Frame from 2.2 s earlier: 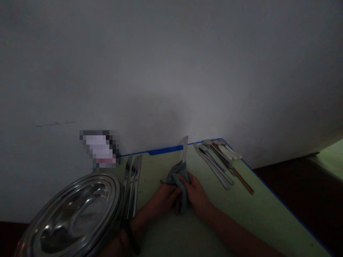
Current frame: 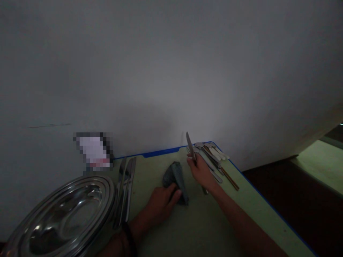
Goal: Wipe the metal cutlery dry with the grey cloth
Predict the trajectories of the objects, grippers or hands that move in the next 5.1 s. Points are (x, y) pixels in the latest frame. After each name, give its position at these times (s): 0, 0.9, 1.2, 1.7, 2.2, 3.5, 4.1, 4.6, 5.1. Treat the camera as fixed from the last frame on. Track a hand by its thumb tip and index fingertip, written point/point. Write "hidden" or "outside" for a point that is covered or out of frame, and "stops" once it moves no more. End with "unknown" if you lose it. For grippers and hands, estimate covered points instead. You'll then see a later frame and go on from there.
steel table knife: hidden (197, 165) (198, 167) (200, 165) (201, 167) (203, 170) stops
steel table knife: (130, 188) (130, 188) (130, 188) (130, 188) (130, 188) (130, 188) (139, 188) (145, 191) (144, 181)
left hand: (181, 192)/(179, 196) (179, 192)/(177, 197) (179, 193)/(177, 197) (180, 193)/(177, 197) (179, 193)/(178, 198) (139, 191)/(142, 182) (138, 190)/(142, 180) (148, 195)/(146, 193) unknown

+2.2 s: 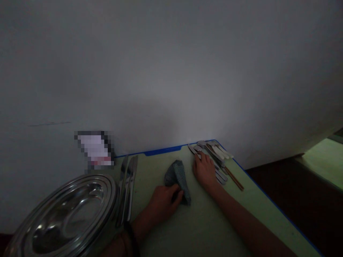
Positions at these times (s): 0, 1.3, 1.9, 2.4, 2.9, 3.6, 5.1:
grey cloth: (177, 178) (177, 178) (177, 178) (177, 178) (179, 183) (182, 153) (180, 147)
steel table knife: (132, 186) (132, 186) (141, 187) (148, 189) (146, 180) (144, 162) (144, 147)
left hand: (182, 192)/(180, 197) (141, 190)/(143, 180) (140, 188)/(144, 178) (150, 194)/(148, 191) unknown
right hand: (196, 163)/(194, 156) (181, 175)/(176, 167) (180, 176)/(177, 167) (180, 175)/(176, 167) (181, 176)/(179, 165) (184, 148)/(184, 150) (184, 139)/(180, 142)

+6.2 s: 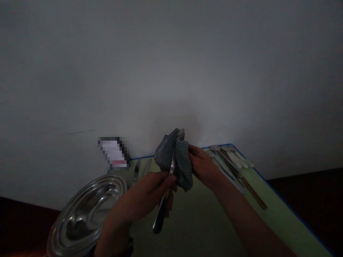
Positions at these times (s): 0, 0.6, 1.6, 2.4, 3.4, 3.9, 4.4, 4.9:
grey cloth: (174, 156) hidden (189, 151) (182, 158) (192, 151) (196, 142) (203, 143) hidden
steel table knife: (170, 178) (175, 171) (167, 151) (150, 156) (155, 152) (178, 157) (193, 170) (184, 169)
left hand: (177, 177)/(177, 192) (181, 174)/(179, 189) (172, 158)/(169, 169) (166, 155)/(155, 160) (162, 158)/(161, 168) (180, 166)/(180, 177) (191, 182)/(190, 194) (190, 181)/(190, 188)

